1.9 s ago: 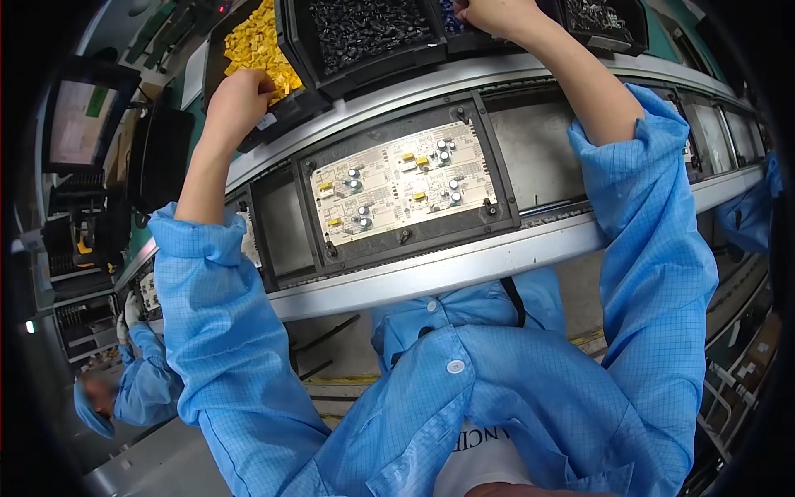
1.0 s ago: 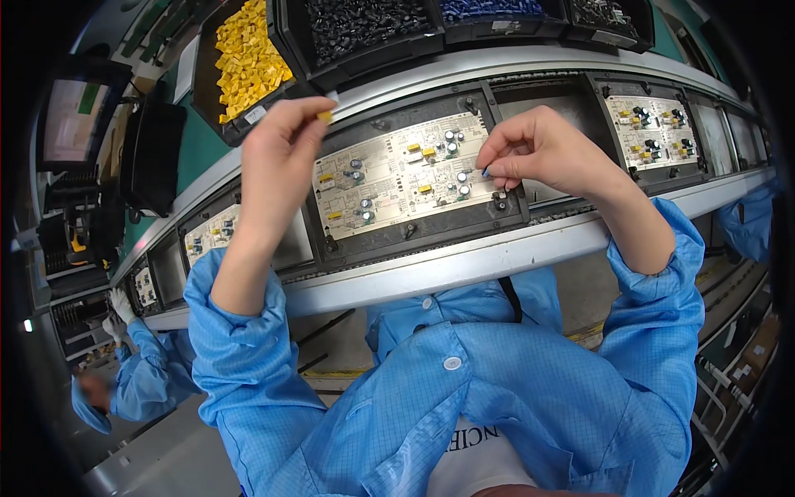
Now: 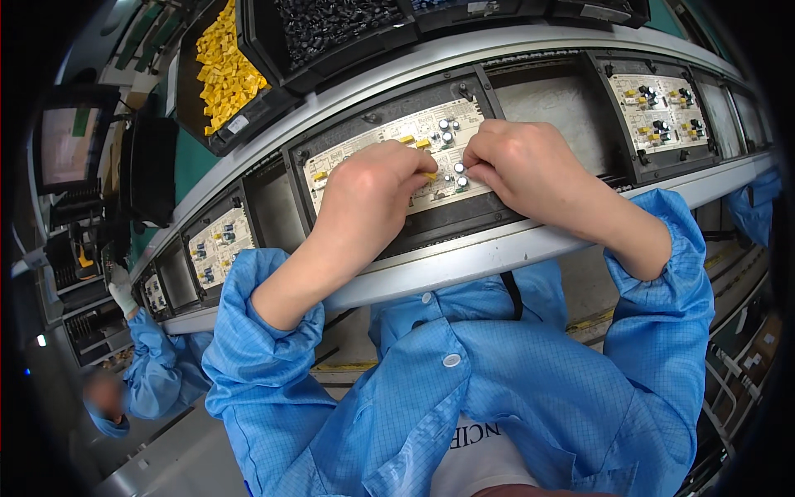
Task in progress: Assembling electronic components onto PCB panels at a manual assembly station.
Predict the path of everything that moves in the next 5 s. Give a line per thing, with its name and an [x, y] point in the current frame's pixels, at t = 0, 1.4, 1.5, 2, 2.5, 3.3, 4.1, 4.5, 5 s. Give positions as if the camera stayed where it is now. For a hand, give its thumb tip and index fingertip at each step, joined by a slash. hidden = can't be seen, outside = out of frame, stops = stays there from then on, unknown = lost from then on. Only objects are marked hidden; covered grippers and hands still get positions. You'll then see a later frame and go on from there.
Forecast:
yellow box capacitor: [431, 176] [470, 175] stops
yellow box capacitor: hidden hidden hidden hidden hidden [304, 151] [352, 163] [359, 162] [365, 161]
blue disc capacitor: [467, 168] [495, 159] stops
blue disc capacitor: hidden hidden hidden [365, 131] [371, 149] [375, 149] [382, 142] stops
left hand: [420, 181]/[427, 168] [282, 87]/[283, 82] [244, 82]/[242, 77] [257, 85]/[256, 81] [219, 88]/[221, 94] [292, 157]/[301, 133] [342, 164]/[343, 159] [346, 164]/[346, 162] [275, 105]/[275, 105]
right hand: [476, 170]/[478, 162] outside outside [383, 110]/[382, 115] [392, 138]/[399, 131] [395, 141]/[401, 134] outside outside [438, 46]/[423, 44]

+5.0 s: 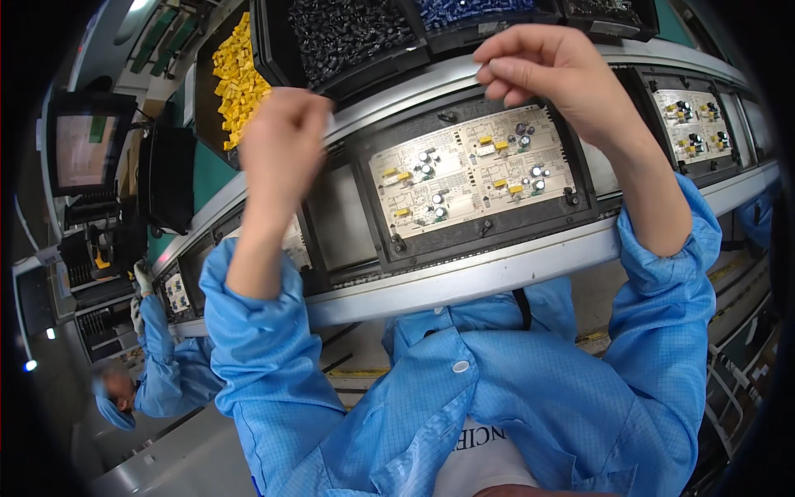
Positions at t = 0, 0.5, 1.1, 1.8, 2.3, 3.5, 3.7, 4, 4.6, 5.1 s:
yellow box capacitor: hidden hidden hidden [381, 204] [416, 208] [446, 216] stops
blue disc capacitor: [486, 65] [465, 123] [443, 202] [448, 200] [467, 199] stops
left hand: [318, 111]/[317, 112] [269, 98]/[264, 97] [242, 114]/[240, 105] [384, 204]/[392, 191] [414, 212]/[413, 204] [350, 51]/[351, 41] [359, 49]/[361, 37] [367, 50]/[367, 43] [499, 130]/[513, 121] [511, 134]/[518, 124]
right hand: [495, 64]/[477, 59] [469, 114]/[460, 115] [464, 197]/[457, 189] [461, 197]/[457, 185] [478, 177]/[481, 168] [580, 109]/[594, 112] [571, 116]/[581, 116] [589, 62]/[594, 63] outside outside

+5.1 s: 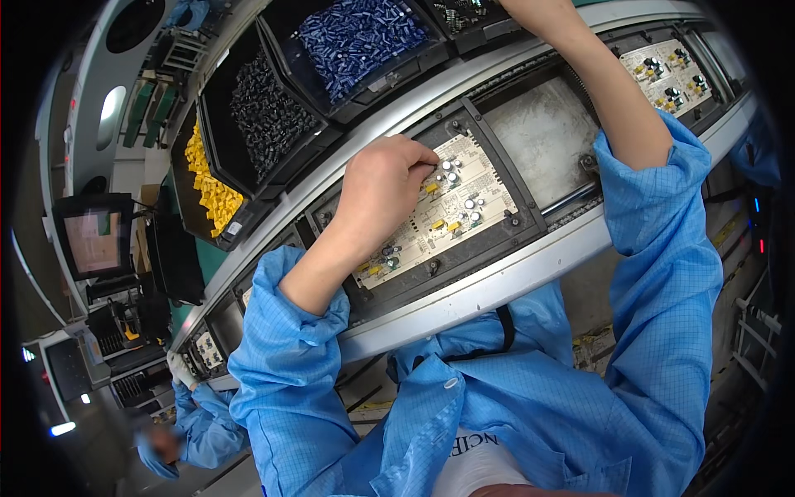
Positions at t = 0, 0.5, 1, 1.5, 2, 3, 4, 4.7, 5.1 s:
small black component: hidden hidden hidden hidden [272, 124] [466, 193] [470, 188] [483, 198] [483, 198]
left hand: [424, 170]/[429, 158] [435, 171]/[439, 158] [282, 123]/[275, 114] [291, 122]/[289, 112] [273, 139]/[274, 122] [456, 202]/[462, 191] [462, 193]/[471, 179] [280, 134]/[273, 122] [279, 134]/[276, 130]
right hand: outside outside [503, 139]/[512, 135] [514, 136]/[519, 134] [495, 47]/[515, 46] outside outside [535, 172]/[543, 169] [546, 170]/[555, 171]

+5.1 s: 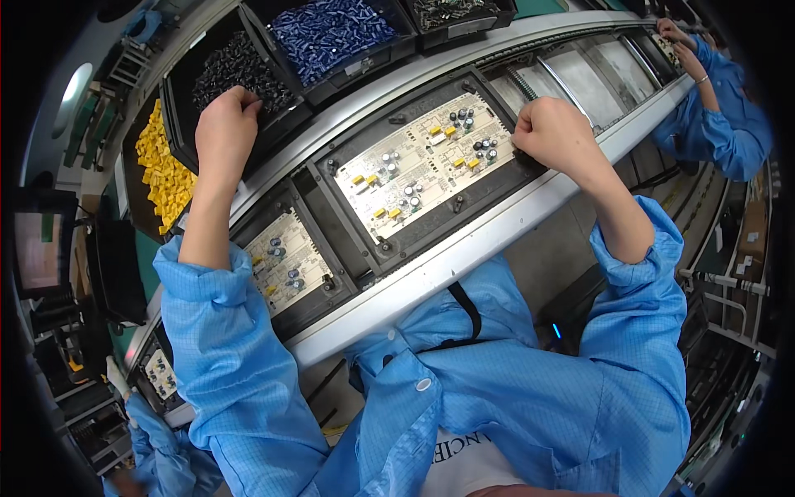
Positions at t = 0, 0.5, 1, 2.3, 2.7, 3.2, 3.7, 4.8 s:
small black component: hidden [245, 96] [237, 99] [385, 157] [384, 163] stops
left hand: [253, 103]/[248, 101] [245, 94]/[237, 94] [238, 107]/[243, 93] [372, 163]/[374, 150] [373, 166]/[374, 152] [220, 119]/[213, 107] [243, 127]/[243, 123] [236, 120]/[234, 117]
right hand: [523, 133]/[529, 136] [523, 135]/[531, 137] [510, 120]/[528, 122] outside outside [405, 74]/[417, 82] [440, 146]/[449, 144] [444, 138]/[452, 138]

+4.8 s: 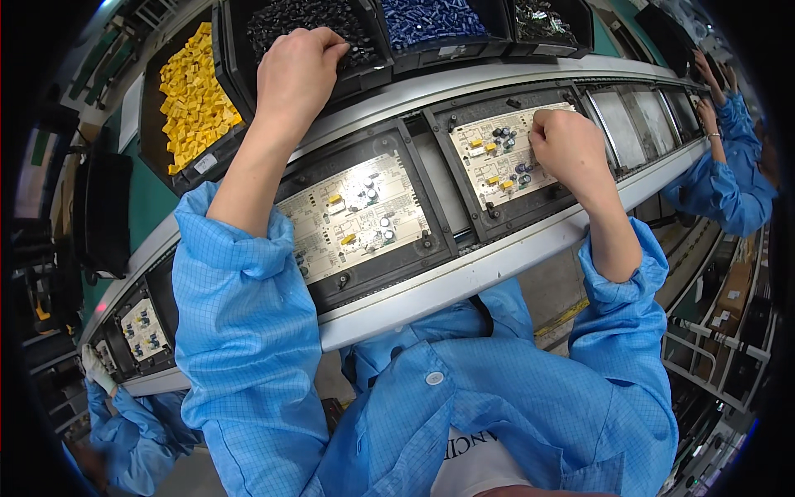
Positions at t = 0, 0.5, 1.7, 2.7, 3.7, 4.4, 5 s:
small black component: [347, 46] [336, 42] [496, 173] [501, 164] [516, 171] [516, 171] hidden
left hand: [340, 45]/[332, 44] [332, 44]/[325, 45] [488, 175]/[502, 169] [494, 167]/[505, 151] [258, 244]/[254, 238] [261, 269]/[254, 248] [246, 236]/[232, 244]
right hand: [538, 132]/[542, 135] [539, 114]/[546, 117] [531, 6]/[526, 4] [535, 5]/outside [556, 163]/[561, 167] [549, 146]/[565, 161] [483, 134]/[487, 124]

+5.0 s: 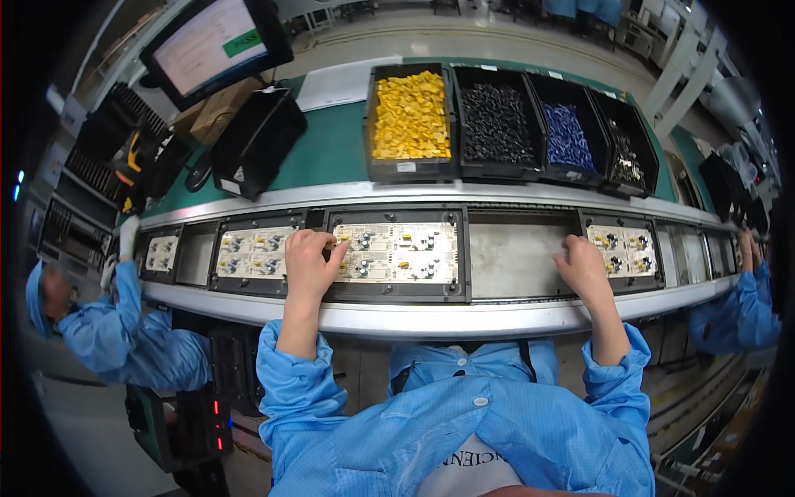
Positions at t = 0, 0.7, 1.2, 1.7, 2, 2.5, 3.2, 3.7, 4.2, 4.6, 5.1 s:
yellow box capacitor: hidden hidden hidden hidden hidden [383, 101] [417, 178] [423, 190] [423, 203] [423, 205] [423, 210]
left hand: [346, 244]/[334, 242] [322, 208]/[318, 207] [391, 85]/[393, 58] [394, 97]/[390, 88] [394, 85]/[388, 85] [373, 96]/[379, 95] [415, 171]/[426, 169] [419, 191]/[422, 184] [418, 207]/[417, 199] stops
right hand: [557, 255]/[564, 248] [588, 203]/[591, 201] [531, 210]/[536, 211] [530, 222]/[537, 221] [534, 214]/[537, 213] [541, 188]/[540, 186] [539, 105]/[538, 98] [535, 114]/[529, 120] [495, 170]/[496, 177] [489, 182]/[486, 184] [481, 193]/[476, 194]

